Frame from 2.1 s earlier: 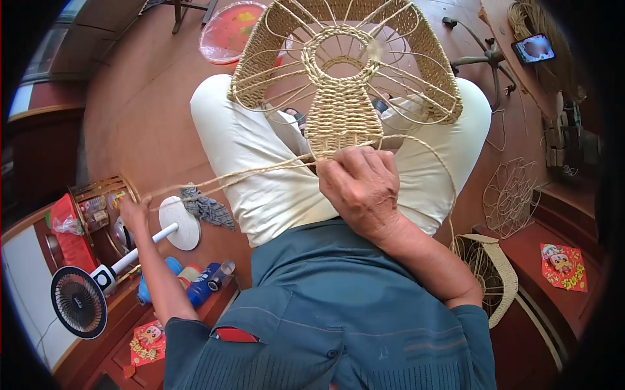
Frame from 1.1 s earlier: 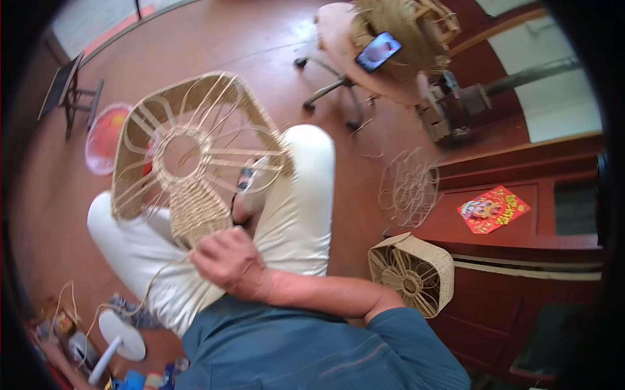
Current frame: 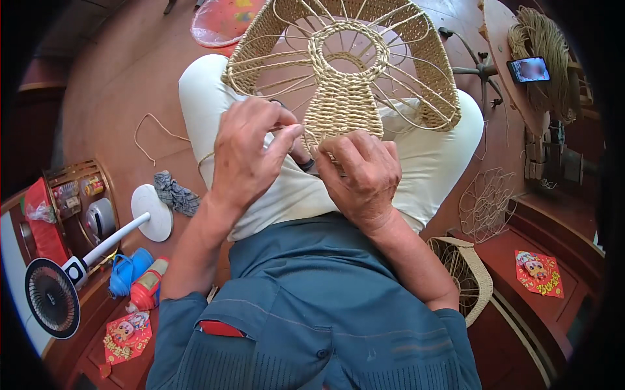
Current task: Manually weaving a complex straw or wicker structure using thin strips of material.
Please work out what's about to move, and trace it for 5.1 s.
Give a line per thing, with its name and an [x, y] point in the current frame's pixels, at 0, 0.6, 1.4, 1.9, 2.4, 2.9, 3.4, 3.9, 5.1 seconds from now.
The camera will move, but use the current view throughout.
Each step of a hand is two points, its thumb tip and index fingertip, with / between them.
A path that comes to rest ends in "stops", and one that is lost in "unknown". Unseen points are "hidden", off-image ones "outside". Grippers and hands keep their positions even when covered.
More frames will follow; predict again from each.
long twisted straw strand: [299, 131] [252, 128] [229, 119] [244, 157] [188, 161] [279, 162] [262, 181] [244, 153] [253, 160]
left hand: [295, 126]/[287, 123] [303, 144]/[305, 119] [277, 148]/[275, 125] [215, 171]/[228, 143] [62, 207]/[64, 206] [248, 157]/[250, 138] [189, 162]/[185, 152] [315, 149]/[313, 146] [314, 155]/[313, 152]
right hand: [321, 151]/[329, 154] [320, 162]/[320, 157] [316, 160]/[324, 160] [305, 161]/[323, 158] [310, 150]/[324, 156] [321, 151]/[331, 151] [330, 140]/[340, 140] [328, 134]/[339, 135] [341, 148]/[333, 133]

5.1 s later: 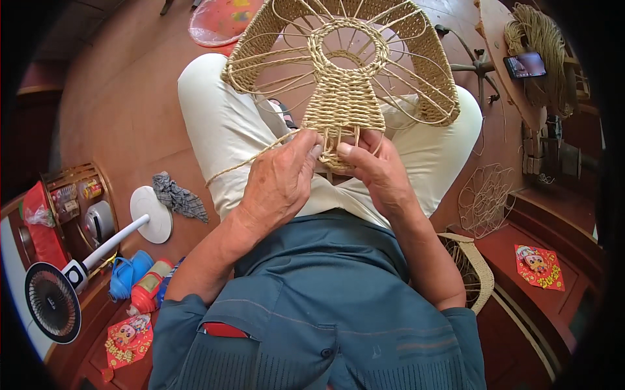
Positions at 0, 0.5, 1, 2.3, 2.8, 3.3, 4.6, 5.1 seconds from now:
long twisted straw strand: [254, 158] [254, 154] [254, 133] [254, 138] [259, 135] [263, 137] [392, 143] [436, 157]
left hand: [315, 152]/[314, 149] [316, 151]/[313, 149] [318, 149]/[319, 143] [337, 160]/[343, 150] [335, 159]/[338, 151] [335, 161]/[335, 155] [340, 157]/[341, 151] [342, 160]/[341, 153]
right hand: [343, 144]/[334, 130] [334, 139]/[329, 123] [337, 147]/[333, 120] [354, 143]/[340, 127] [364, 147]/[348, 130] [365, 153]/[354, 128] [428, 164]/[419, 146] [520, 181]/[525, 180]

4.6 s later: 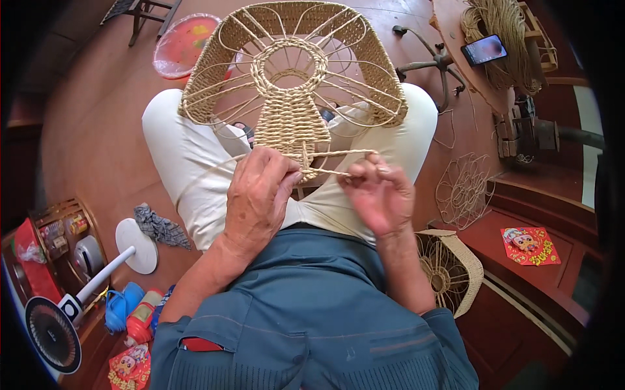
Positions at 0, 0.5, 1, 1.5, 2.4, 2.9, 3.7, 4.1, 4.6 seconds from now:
woven straw basket with wire petal frame: [289, 88] [291, 88] [289, 89] [290, 91] [288, 89] [289, 87] [295, 80] [295, 82] [302, 77]
long twisted straw strand: [344, 152] [405, 157] [417, 174] [429, 183] [367, 190] [367, 192] [377, 179] [378, 178] [393, 175]
left hand: [293, 173]/[292, 168] [296, 176]/[294, 170] [298, 176]/[296, 171] [300, 177]/[295, 172] [291, 175]/[294, 167] [294, 174]/[300, 164] [308, 168]/[311, 156] [297, 155]/[320, 148] [301, 169]/[325, 153]
right hand: [382, 167]/[371, 150] [494, 165]/[499, 164] [513, 194]/[515, 201] [532, 209]/[529, 211] [331, 179]/[330, 166] [353, 238]/[342, 232] [308, 158]/[309, 150] [300, 145]/[294, 131] [337, 155]/[344, 138]

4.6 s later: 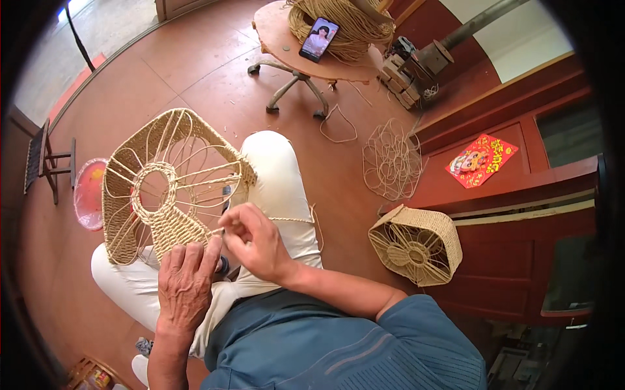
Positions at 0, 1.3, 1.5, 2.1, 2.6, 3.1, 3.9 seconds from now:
long twisted straw strand: [283, 218] [72, 257] [54, 259] [147, 254] [142, 262] [150, 259] [145, 214]
right hand: [229, 234]/[224, 218] [209, 252]/[212, 250] [214, 248]/[217, 248] [222, 241]/[225, 243] [220, 242]/[220, 242] [218, 243]/[221, 241] [218, 243]/[214, 244]

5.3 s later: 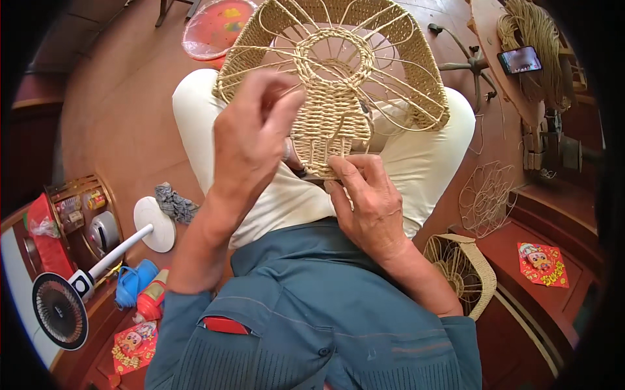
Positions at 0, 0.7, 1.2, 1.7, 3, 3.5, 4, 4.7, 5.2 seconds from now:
long twisted straw strand: [312, 86] [279, 101] [274, 104] [271, 107] [234, 161] [205, 168] [264, 126] [188, 180] [201, 187]
left hand: [319, 107]/[316, 94] [321, 151]/[317, 123] [311, 150]/[301, 128] [309, 150]/[302, 119] [176, 162]/[180, 160] [136, 163]/[135, 165] [286, 154]/[284, 141] [82, 183]/[81, 183] [280, 176]/[279, 170]
right hand: [334, 185]/[336, 158] [334, 183]/[335, 164] [335, 182]/[336, 164] [336, 182]/[336, 164] [303, 172]/[287, 160] [299, 174]/[291, 160] [307, 174]/[298, 161] [309, 174]/[297, 161] [315, 174]/[305, 162]

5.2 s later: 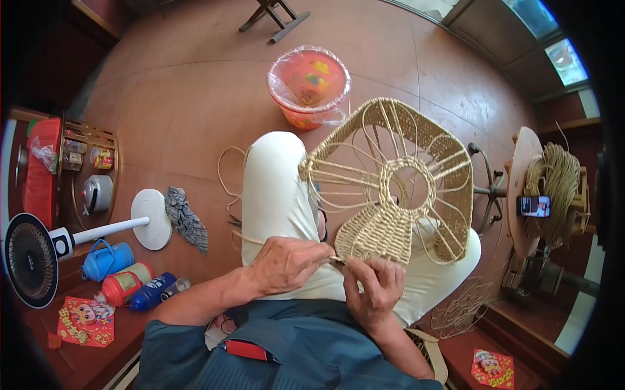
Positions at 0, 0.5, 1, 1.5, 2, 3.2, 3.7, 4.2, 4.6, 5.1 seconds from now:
long twisted straw strand: [249, 240] [268, 233] [263, 236] [262, 238] [289, 251] [224, 223] [298, 206] [305, 220] [305, 215] [301, 223]
left hand: [325, 262]/[326, 257] [357, 282]/[355, 273] [356, 258]/[351, 252] [355, 257]/[347, 250] [340, 263]/[345, 250] [113, 165]/[120, 165] [192, 199]/[196, 190] [343, 255]/[352, 249] [343, 263]/[352, 253] [348, 263]/[350, 257]
right hand: [351, 269]/[351, 260] [359, 276]/[363, 269] [354, 271]/[361, 269] [353, 275]/[357, 269] [351, 276]/[357, 265] [339, 261]/[345, 258] [360, 257]/[366, 254] [369, 252]/[375, 250] [389, 269]/[403, 261] [363, 260]/[364, 240]

